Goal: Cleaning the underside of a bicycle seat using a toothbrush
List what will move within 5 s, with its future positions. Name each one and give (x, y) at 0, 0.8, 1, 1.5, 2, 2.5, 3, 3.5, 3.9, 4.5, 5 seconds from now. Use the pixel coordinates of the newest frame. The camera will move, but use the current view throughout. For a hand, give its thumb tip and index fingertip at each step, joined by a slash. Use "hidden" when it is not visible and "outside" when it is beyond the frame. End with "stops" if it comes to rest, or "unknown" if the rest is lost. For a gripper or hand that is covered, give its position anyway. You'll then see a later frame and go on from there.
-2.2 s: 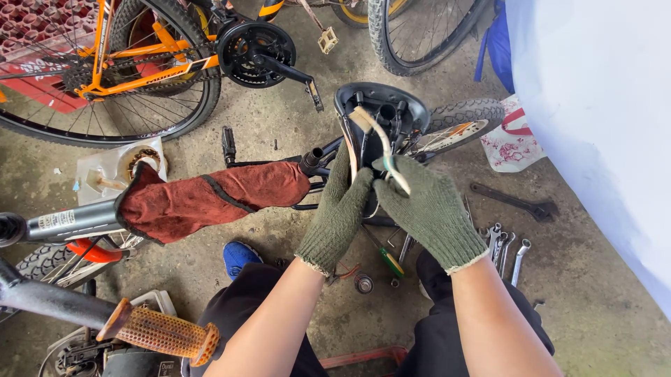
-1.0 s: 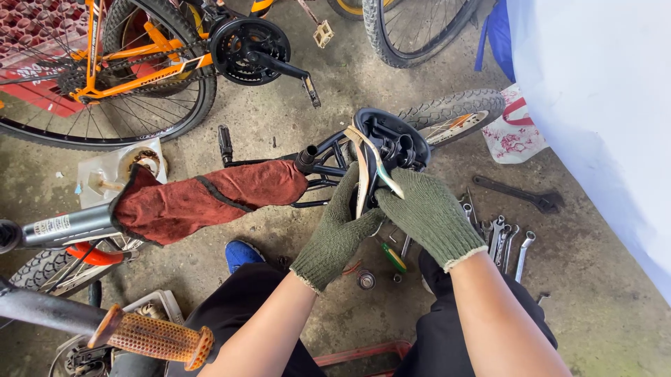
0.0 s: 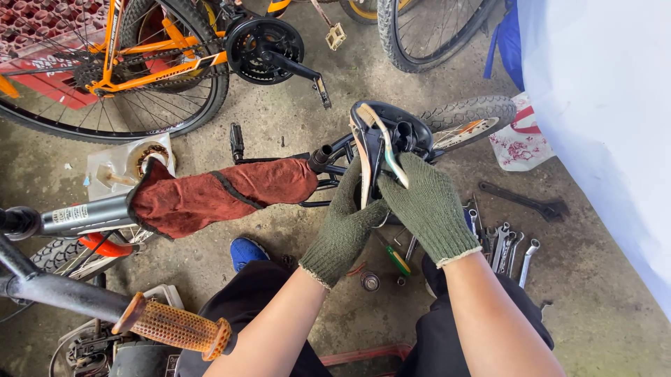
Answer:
white and teal toothbrush: (388, 146) (385, 151) (380, 151) (419, 114) (420, 122) (409, 123) (398, 118) (406, 120) (407, 121) (413, 124) (419, 113)
black bicycle saddle: (386, 140) (390, 129) (389, 133) (365, 138) (345, 141) (346, 138) (353, 137) (359, 135) (359, 133) stops
left hand: (391, 204)/(362, 156) (391, 200)/(363, 148) (393, 194)/(368, 150) (370, 184)/(351, 159) (351, 171)/(337, 165) (353, 180)/(346, 176) (354, 175)/(333, 153) (364, 163)/(347, 146) (360, 163)/(341, 145) (362, 166)/(346, 146) (374, 164)/(366, 136)
right hand: (385, 185)/(398, 177) (393, 190)/(395, 164) (390, 179)/(388, 165) (393, 145)/(412, 137) (400, 154)/(413, 151) (395, 149)/(403, 166) (377, 133)/(385, 145) (380, 138)/(389, 131) (385, 139)/(392, 139) (388, 139)/(392, 138) (398, 137)/(400, 133)

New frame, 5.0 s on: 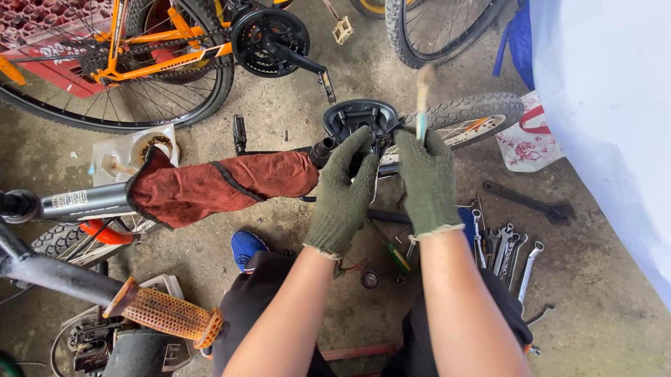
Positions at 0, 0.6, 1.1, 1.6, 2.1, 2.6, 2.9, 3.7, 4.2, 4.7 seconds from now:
white and teal toothbrush: (421, 108) (382, 144) (382, 156) (374, 190) (366, 190) (354, 194) (354, 196) (356, 195) (352, 192) (349, 199)
small black seat clamp piece: hidden (384, 169) (345, 158) (348, 171) (342, 173) (333, 175) (335, 178) (328, 181) stops
left hand: (373, 160)/(366, 130) (377, 199)/(382, 159) (339, 164)/(344, 137) (339, 184)/(347, 161) (331, 183)/(352, 159) (323, 176)/(341, 148) (320, 173)/(331, 148) (307, 184)/(319, 156) (310, 183)/(319, 152) (309, 178)/(323, 151)
right hand: (400, 133)/(402, 128) (414, 166)/(413, 186) (393, 192)/(392, 171) (366, 221)/(376, 197) (367, 237)/(376, 215) (357, 239)/(361, 222) (350, 238)/(360, 223) (364, 239)/(369, 208) (357, 243)/(359, 214) (357, 246)/(354, 218)

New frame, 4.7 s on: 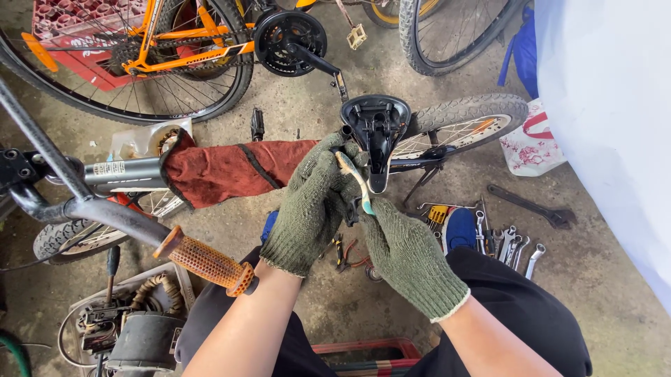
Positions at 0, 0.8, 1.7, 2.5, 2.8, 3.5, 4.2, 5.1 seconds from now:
white and teal toothbrush: (363, 184) (362, 183) (356, 184) (363, 177) (367, 173) (365, 179) (424, 144) (405, 170)
small black seat clamp piece: (342, 163) (344, 165) (342, 164) (345, 159) (349, 159) (349, 159) (399, 164) (390, 163)
left hand: (328, 159)/(340, 137) (324, 162)/(336, 145) (334, 168)/(339, 147) (331, 166)/(342, 144) (333, 166)/(355, 145) (335, 146)/(348, 125) (387, 170)/(390, 142) (393, 158)/(396, 147)
right hand: (368, 229)/(367, 202) (366, 227)/(368, 206) (354, 229)/(361, 214) (361, 223)/(367, 203) (365, 220)/(371, 199) (368, 222)/(375, 208) (392, 181)/(409, 159) (402, 178)/(413, 155)

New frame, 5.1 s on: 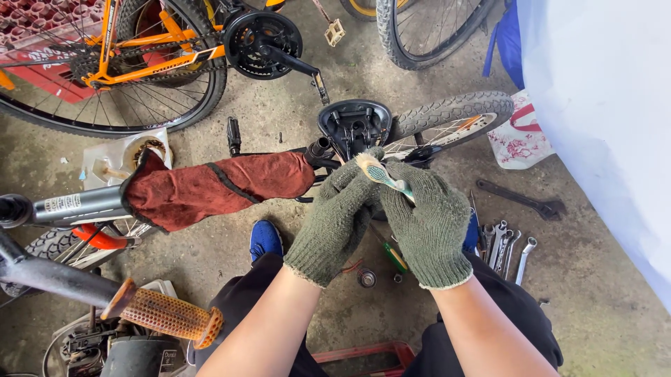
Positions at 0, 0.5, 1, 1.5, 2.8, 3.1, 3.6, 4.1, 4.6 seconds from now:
white and teal toothbrush: (388, 180) (379, 169) (377, 164) (363, 178) (368, 163) (367, 164) (358, 176) (355, 178) (366, 160)
small black seat clamp piece: (372, 173) (349, 152) (347, 148) (334, 143) (345, 155) (346, 157) (331, 152) (330, 150) (349, 152)
left hand: (375, 167)/(379, 155) (341, 160)/(342, 134) (342, 161)/(338, 134) (323, 151)/(325, 125) (333, 166)/(336, 142) (333, 164)/(338, 142) (320, 159)/(327, 136) (324, 155)/(327, 133) (339, 158)/(340, 136)
right hand: (385, 188)/(395, 164) (375, 209)/(379, 188) (379, 207)/(380, 202) (373, 216)/(376, 202) (368, 202)/(375, 192) (362, 203)/(370, 189) (361, 209)/(359, 208) (359, 221)/(364, 223) (368, 205)/(368, 196)

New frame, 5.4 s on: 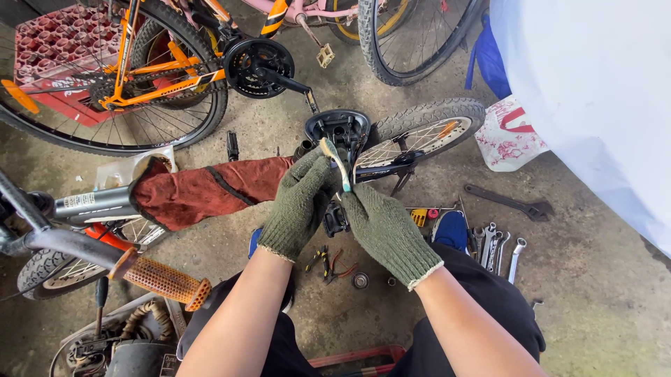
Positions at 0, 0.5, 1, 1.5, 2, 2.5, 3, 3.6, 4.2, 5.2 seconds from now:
white and teal toothbrush: (341, 167) (335, 161) (357, 235) (372, 286) (378, 261) (365, 225) (361, 191) (363, 181) (364, 192) (366, 186)
small black seat clamp piece: (329, 158) (320, 158) (339, 232) (349, 283) (358, 266) (337, 220) (333, 181) (333, 172) (343, 183) (345, 179)
left hand: (322, 168)/(323, 149) (311, 164)/(312, 149) (333, 238)/(341, 216) (336, 292)/(354, 260) (360, 270)/(356, 241) (333, 224)/(332, 207) (320, 190)/(322, 165) (328, 190)/(326, 154) (331, 183)/(329, 160) (335, 185)/(342, 161)
right hand: (349, 205)/(351, 198) (341, 195)/(348, 205) (366, 280)/(363, 260) (368, 341)/(363, 318) (378, 313)/(367, 298) (383, 280)/(372, 260) (371, 232)/(373, 217) (370, 225)/(372, 215) (354, 240)/(364, 214) (368, 236)/(376, 213)

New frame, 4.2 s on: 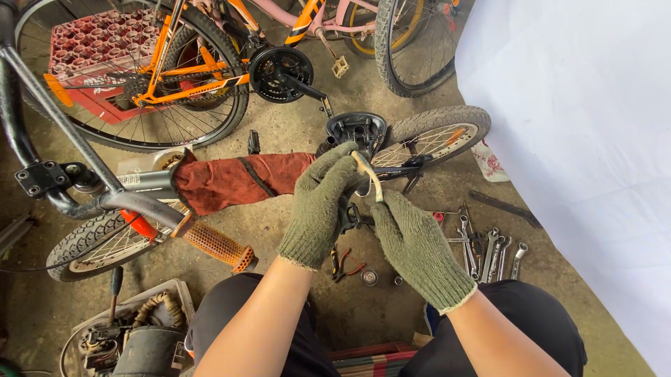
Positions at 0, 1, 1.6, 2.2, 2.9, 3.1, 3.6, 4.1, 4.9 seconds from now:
white and teal toothbrush: (373, 176) (376, 170) (364, 174) (364, 174) (370, 172) (372, 173) (367, 181) (381, 164) (362, 161)
small black seat clamp piece: (356, 165) (358, 163) (347, 162) (348, 162) (355, 161) (356, 163) (355, 166) (369, 151) (348, 135)
left hand: (347, 163)/(345, 146) (350, 167)/(355, 149) (335, 160)/(341, 142) (334, 161)/(342, 142) (347, 167)/(349, 147) (345, 168)/(350, 147) (345, 166)/(351, 148) (359, 154)/(365, 137) (340, 134)/(354, 119)
right hand: (364, 217)/(372, 197) (376, 214)/(383, 195) (363, 208)/(370, 208) (360, 204)/(362, 198) (361, 208)/(370, 189) (366, 216)/(372, 197) (359, 222)/(367, 221) (369, 196)/(373, 192) (361, 195)/(365, 197)

